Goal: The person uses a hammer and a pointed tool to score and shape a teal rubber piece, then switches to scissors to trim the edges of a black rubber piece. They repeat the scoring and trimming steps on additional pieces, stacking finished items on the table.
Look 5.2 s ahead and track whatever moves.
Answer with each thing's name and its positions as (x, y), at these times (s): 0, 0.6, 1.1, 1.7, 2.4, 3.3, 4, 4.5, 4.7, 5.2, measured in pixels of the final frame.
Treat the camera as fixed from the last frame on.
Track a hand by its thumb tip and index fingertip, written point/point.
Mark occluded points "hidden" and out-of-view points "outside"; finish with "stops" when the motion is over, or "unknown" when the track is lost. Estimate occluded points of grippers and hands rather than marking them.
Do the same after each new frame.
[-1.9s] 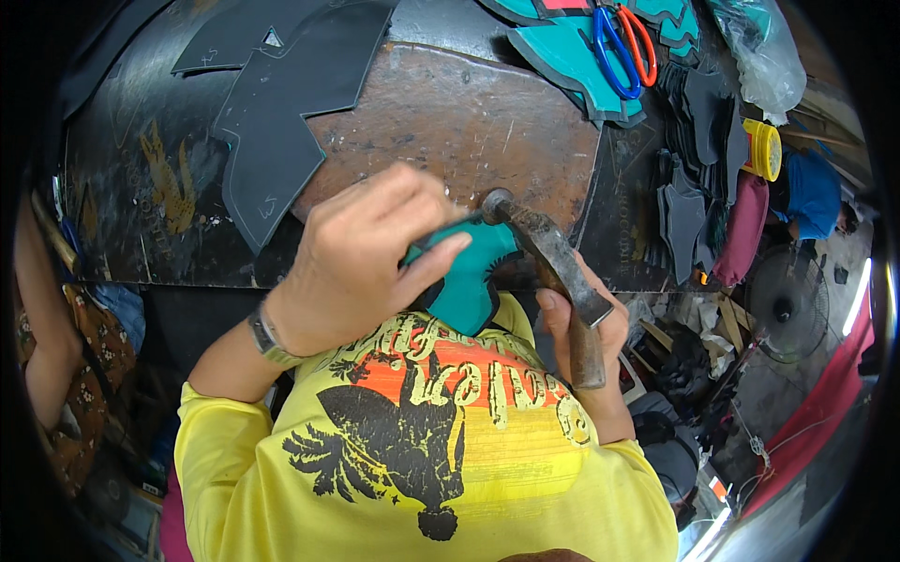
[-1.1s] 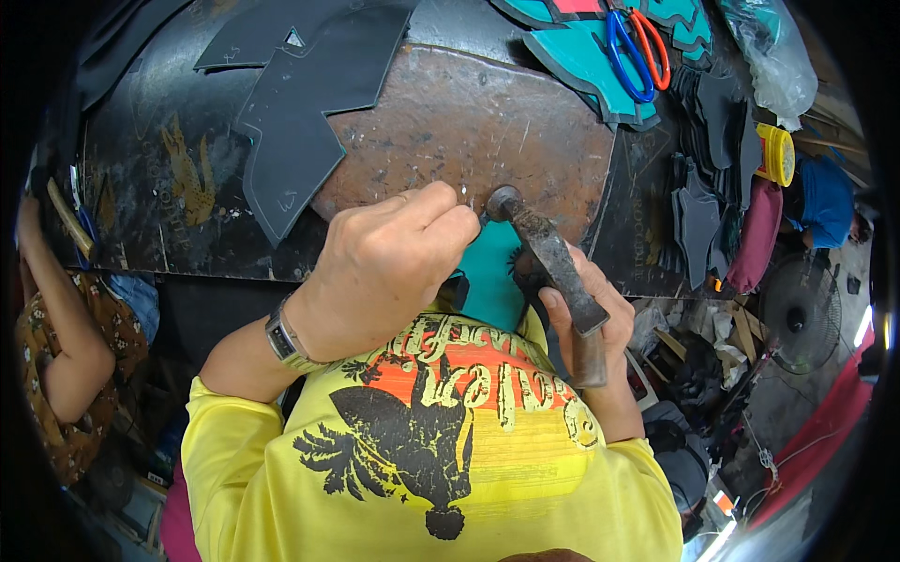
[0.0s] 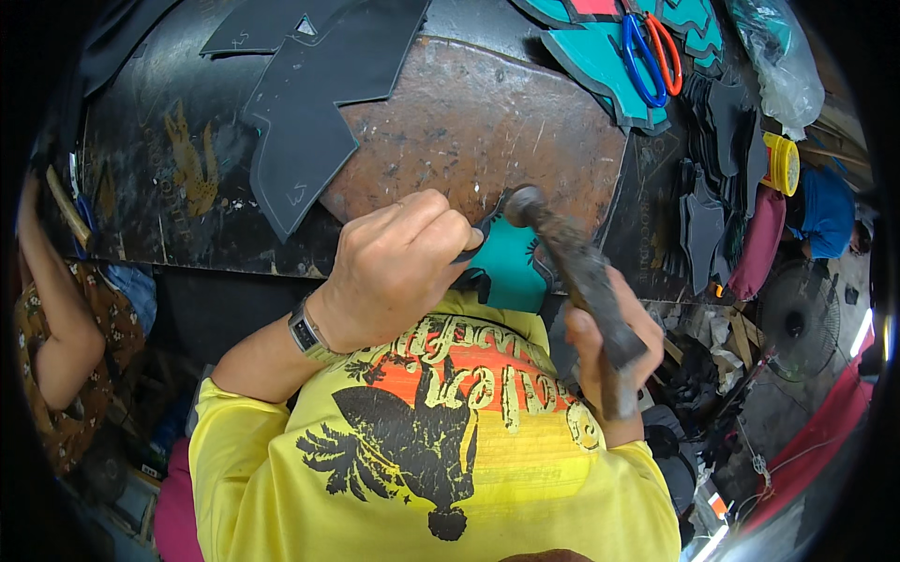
wooden-handled hammer: (579, 275) (667, 230) (640, 213) stops
wooden-handled awl: (616, 382) (652, 328) (560, 314) (519, 309) (506, 323) (480, 345) (487, 339) (484, 337) (480, 334) (476, 333)
teal rubber piece with black edging: (505, 254) (508, 249) (502, 249) (490, 244) (474, 245) (467, 249) stops
left hand: (462, 251)/(460, 241) (471, 248)/(458, 239) (473, 246)/(464, 239) (456, 243)/(453, 228) (427, 235)/(442, 220) (424, 228)/(440, 210) (428, 229)/(447, 209) (425, 224)/(437, 205) (421, 221)/(429, 203) (425, 211)/(427, 198)
right hand: (566, 317)/(583, 279) (628, 267)/(656, 239) (514, 268)/(522, 260) (486, 280)/(491, 257) (486, 294)/(490, 278) (470, 304)/(475, 280) (473, 300)/(476, 279) (472, 299)/(474, 279) (468, 295)/(472, 278) (460, 296)/(467, 282)

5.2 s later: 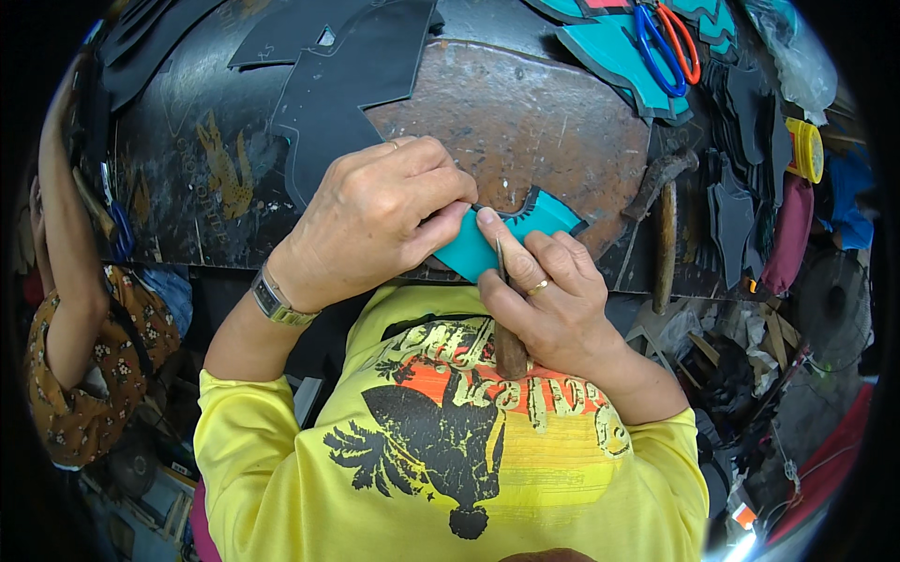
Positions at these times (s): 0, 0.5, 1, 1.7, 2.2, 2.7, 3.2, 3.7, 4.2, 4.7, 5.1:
wooden-handled awl: (509, 329) (627, 315) (562, 289) (531, 296) (538, 295) (530, 294) (532, 292) (545, 293) (547, 293) (549, 295) (541, 290)
teal rubber piece with black edging: (495, 243) (524, 237) (545, 222) (546, 219) stops
left hand: (456, 209)/(457, 195) (456, 203)/(461, 192) (469, 208)/(471, 200) (462, 223)/(462, 212) (462, 230)/(469, 212) (461, 227)/(470, 212) (465, 226)/(468, 214) (462, 236)/(464, 222) stops
right hand: (493, 292)/(500, 278) (558, 313)/(560, 246) (506, 254)/(526, 244) (492, 259)/(501, 253) (496, 257)/(505, 250) (491, 255)/(499, 251) (492, 252)/(499, 249) (494, 257)/(503, 252) (497, 259)/(503, 254) (498, 257)/(507, 258) (496, 254)/(501, 250)

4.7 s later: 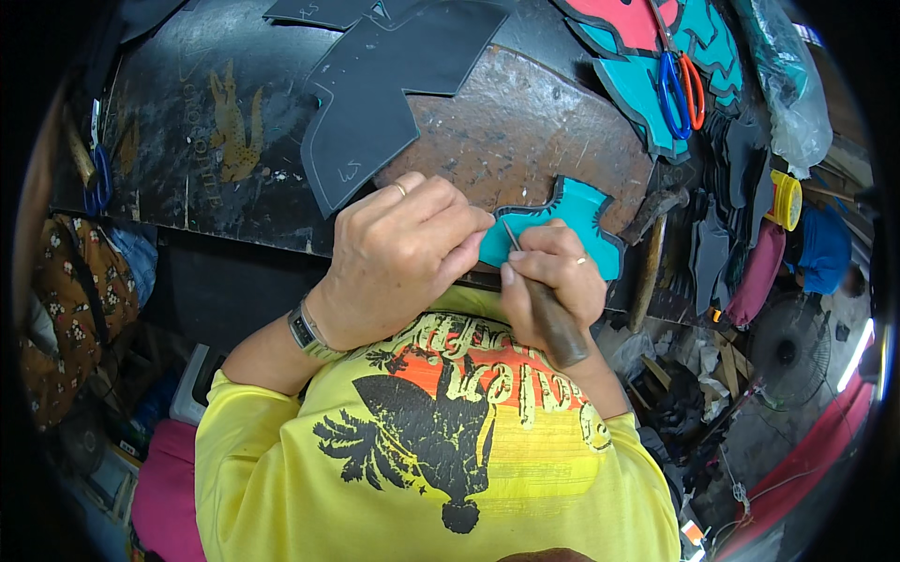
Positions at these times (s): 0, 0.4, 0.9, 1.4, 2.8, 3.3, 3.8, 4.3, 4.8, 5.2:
left hand: (472, 235)/(476, 222) (471, 234)/(474, 221) (473, 229)/(473, 218) (475, 232)/(475, 220) (472, 245)/(478, 228) (470, 247)/(475, 228) (469, 254)/(469, 236) (470, 254)/(471, 236) (460, 261)/(461, 246) (456, 265)/(457, 250)

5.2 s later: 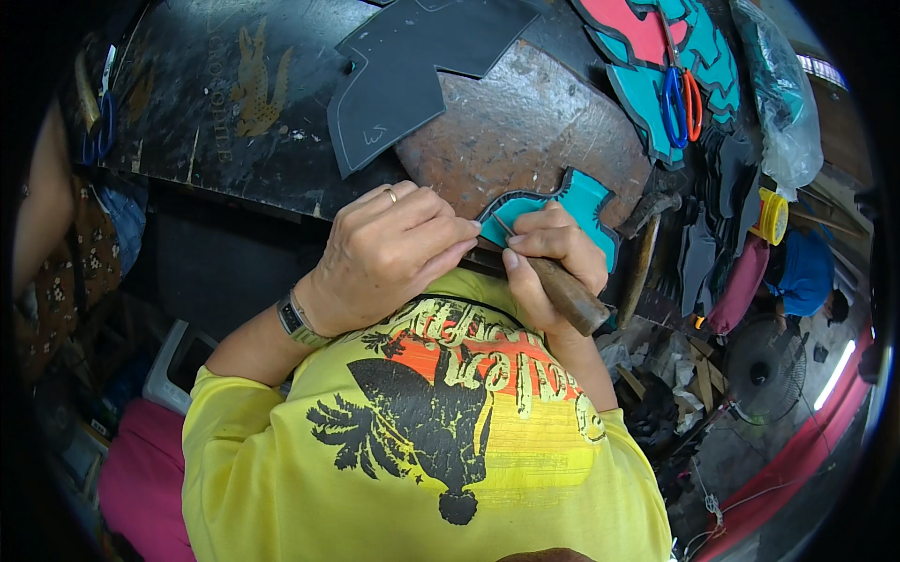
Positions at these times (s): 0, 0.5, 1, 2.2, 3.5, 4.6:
wooden-handled hammer: (651, 233) (651, 233) (651, 233) (651, 233) (647, 225) (687, 244)
wooden-handled awl: (555, 282) (541, 284) (538, 288) (537, 289) (643, 265) (671, 320)
teal rubber piece with black edging: (555, 218) (554, 219) (554, 219) (553, 218) (556, 223) (573, 227)
left hand: (461, 244)/(464, 229) (452, 247)/(460, 231) (451, 249)/(459, 232) (446, 247)/(457, 230) (488, 290)/(516, 258) (528, 263)/(578, 217)
right hand: (500, 251)/(512, 246) (495, 254)/(505, 250) (491, 258)/(500, 256) (490, 260)/(501, 260) (632, 243)/(655, 241) (651, 266)/(667, 230)

